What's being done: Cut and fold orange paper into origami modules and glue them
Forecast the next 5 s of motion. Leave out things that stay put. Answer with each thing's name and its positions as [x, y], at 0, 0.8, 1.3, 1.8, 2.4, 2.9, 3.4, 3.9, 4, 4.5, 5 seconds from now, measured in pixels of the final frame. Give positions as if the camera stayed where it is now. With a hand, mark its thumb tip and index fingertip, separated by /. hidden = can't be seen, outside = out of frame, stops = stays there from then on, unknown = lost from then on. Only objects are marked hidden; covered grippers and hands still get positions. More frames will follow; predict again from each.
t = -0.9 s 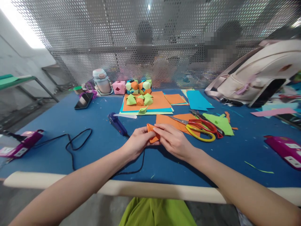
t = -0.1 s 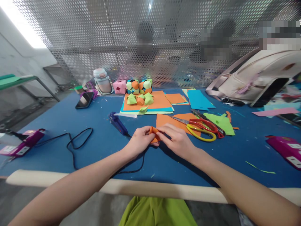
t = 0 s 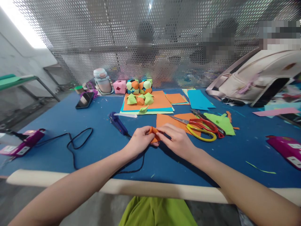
orange folded paper module: [154, 136] [156, 137] [157, 138] [156, 137] [157, 139] [156, 139] [157, 136] [160, 137] [159, 137] [160, 140] [159, 141]
left hand: [155, 135]/[158, 136] [157, 131]/[162, 137] [156, 130]/[162, 132] [154, 129]/[159, 130] [156, 133]/[159, 134] [155, 132]/[160, 133] [154, 130]/[159, 132] [156, 132]/[159, 134] [155, 132]/[157, 136] [155, 134]/[158, 138] [156, 134]/[159, 138]
right hand: [159, 133]/[155, 134] [161, 132]/[157, 133] [161, 132]/[158, 134] [160, 132]/[161, 138] [160, 133]/[162, 140] [160, 133]/[158, 136] [162, 130]/[161, 136] [162, 130]/[160, 135] [162, 131]/[160, 135] [160, 133]/[158, 137] [160, 134]/[157, 137]

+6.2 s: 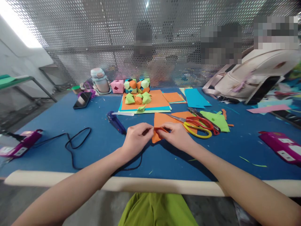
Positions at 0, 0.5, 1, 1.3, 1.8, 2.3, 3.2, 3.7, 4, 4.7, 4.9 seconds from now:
left hand: [152, 129]/[154, 132] [154, 137]/[153, 136] [152, 130]/[159, 128] [154, 131]/[159, 127] [153, 128]/[157, 132] [153, 127]/[156, 132] [154, 129]/[157, 134] [155, 129]/[156, 135] [155, 130]/[154, 136] stops
right hand: [159, 131]/[158, 134] [161, 131]/[160, 124] [158, 130]/[155, 129] [159, 127]/[157, 133] [158, 127]/[157, 132] [158, 128]/[157, 133] [159, 128]/[158, 133] [159, 129]/[160, 136] [158, 130]/[160, 136] [158, 131]/[160, 138] [157, 130]/[156, 133]

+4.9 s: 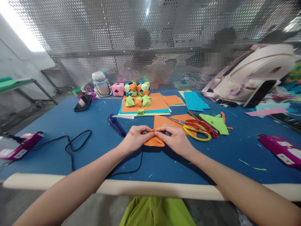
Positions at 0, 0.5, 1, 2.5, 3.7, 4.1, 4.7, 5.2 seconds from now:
orange folded paper module: [154, 140] [156, 143] [152, 136] [152, 130] [148, 129] [151, 131] [149, 129] hidden
green folded paper module: [141, 112] [141, 112] [141, 112] [141, 112] [148, 108] [163, 123] [163, 130] [159, 136]
left hand: [156, 134]/[154, 137] [157, 135]/[157, 139] [151, 131]/[153, 131] [150, 129]/[152, 126] [146, 127]/[150, 128] [149, 130]/[151, 132] [150, 127]/[150, 128] [156, 135]/[163, 131]
right hand: [156, 133]/[155, 135] [156, 133]/[156, 137] [154, 133]/[160, 141] [151, 129]/[159, 133] [150, 113]/[148, 115] [168, 131]/[163, 131] [170, 134]/[165, 136] [167, 140]/[159, 141]

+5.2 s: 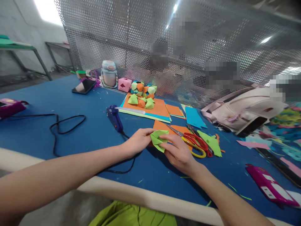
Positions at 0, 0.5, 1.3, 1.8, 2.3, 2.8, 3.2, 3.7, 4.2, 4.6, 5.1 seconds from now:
green folded paper module: [159, 139] [158, 147] [159, 142] [159, 140] [163, 142] [162, 144] [161, 146] [162, 144] [161, 144] [161, 144] [161, 147]
left hand: [156, 138]/[163, 136] [156, 140]/[163, 142] [158, 142]/[164, 139] [158, 140]/[160, 137] [161, 144]/[162, 141] [160, 144]/[160, 143] [159, 138]/[161, 141] [159, 141]/[158, 141] [159, 139]/[155, 144] [160, 140]/[154, 144] [163, 143]/[158, 146]
right hand: [166, 146]/[158, 145] [166, 148]/[160, 152] [164, 141]/[167, 149] [162, 142]/[164, 141] [163, 141]/[164, 142] [163, 140]/[166, 147] [163, 140]/[163, 144] [161, 144]/[160, 140] [161, 143]/[161, 138] [161, 145]/[160, 136] [163, 141]/[162, 144]

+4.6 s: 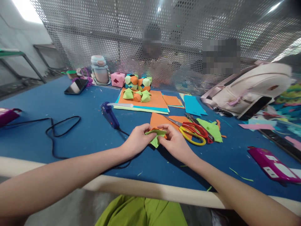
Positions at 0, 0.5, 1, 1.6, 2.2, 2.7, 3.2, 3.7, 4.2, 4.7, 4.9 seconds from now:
orange folded paper module: [156, 129] [157, 130] [157, 129] [160, 137] [147, 133] [83, 130] [96, 112] [123, 115] [119, 115] stops
green folded paper module: [156, 137] [156, 139] [156, 137] [154, 137] [140, 133] [79, 134] [95, 119] [119, 121] [116, 122] stops
blue hot glue gun: [109, 114] [109, 114] [109, 114] [109, 114] [109, 114] [110, 115] [126, 108] [141, 128] [138, 131] stops
left hand: [156, 133]/[151, 137] [159, 136]/[154, 139] [159, 132]/[159, 135] [161, 138]/[157, 134] [147, 127]/[148, 126] [85, 128]/[86, 127] [98, 114]/[99, 115] [122, 116]/[123, 117] stops
right hand: [158, 137]/[157, 129] [159, 133]/[159, 136] [159, 133]/[160, 137] [159, 133]/[160, 138] [146, 129]/[149, 138] [108, 122]/[114, 116] [116, 113]/[117, 116] [132, 132]/[135, 132] [130, 133]/[133, 134] [132, 135]/[134, 134] [132, 135]/[134, 135]

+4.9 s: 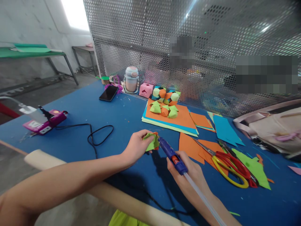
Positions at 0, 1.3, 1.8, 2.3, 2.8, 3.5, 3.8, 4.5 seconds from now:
orange folded paper module: [156, 136] [156, 136] [155, 141] [155, 139] [156, 140] [155, 136] [156, 140] [165, 156]
green folded paper module: [152, 142] [153, 143] [151, 142] [151, 144] [152, 146] [151, 141] [153, 146] [158, 158]
blue hot glue gun: [173, 157] [178, 142] [177, 153] [175, 154] [177, 157] [172, 139] stops
left hand: [157, 137]/[157, 138] [158, 137]/[155, 139] [155, 137]/[154, 139] [157, 139]/[156, 141] [156, 141]/[157, 143] [156, 136]/[154, 138] [159, 141]/[157, 142] [167, 152]/[166, 153]
right hand: [169, 161]/[171, 161] [173, 144]/[170, 147] [170, 156]/[173, 160] [169, 158]/[174, 162] [170, 159]/[175, 163] [169, 140]/[167, 138] [179, 150]/[186, 158] [165, 156]/[165, 155]

